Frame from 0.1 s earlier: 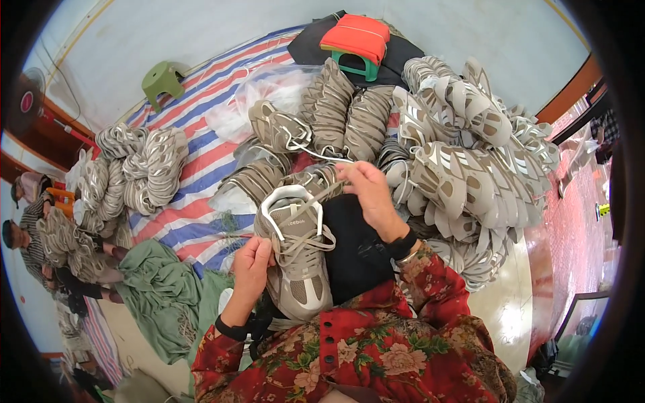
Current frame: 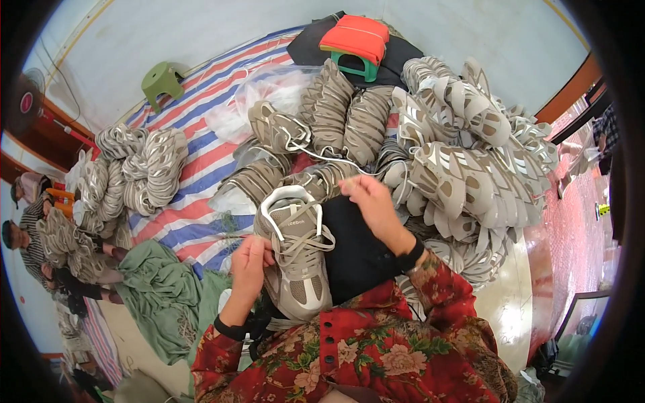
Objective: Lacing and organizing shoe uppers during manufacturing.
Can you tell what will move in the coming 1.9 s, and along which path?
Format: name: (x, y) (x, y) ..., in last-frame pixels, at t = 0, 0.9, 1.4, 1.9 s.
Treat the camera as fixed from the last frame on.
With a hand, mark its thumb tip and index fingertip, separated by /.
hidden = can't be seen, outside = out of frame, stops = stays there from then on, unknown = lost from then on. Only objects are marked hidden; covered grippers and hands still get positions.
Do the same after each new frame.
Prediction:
laced beige sneaker upper: (298, 254) (247, 216) (196, 266) (278, 271)
left hand: (263, 238)/(268, 248) (200, 204)/(209, 201) (208, 281)/(219, 273) (235, 214)/(257, 215)
right hand: (348, 188)/(343, 188) (285, 245)/(285, 236) (303, 219)/(295, 220) (283, 209)/(272, 212)

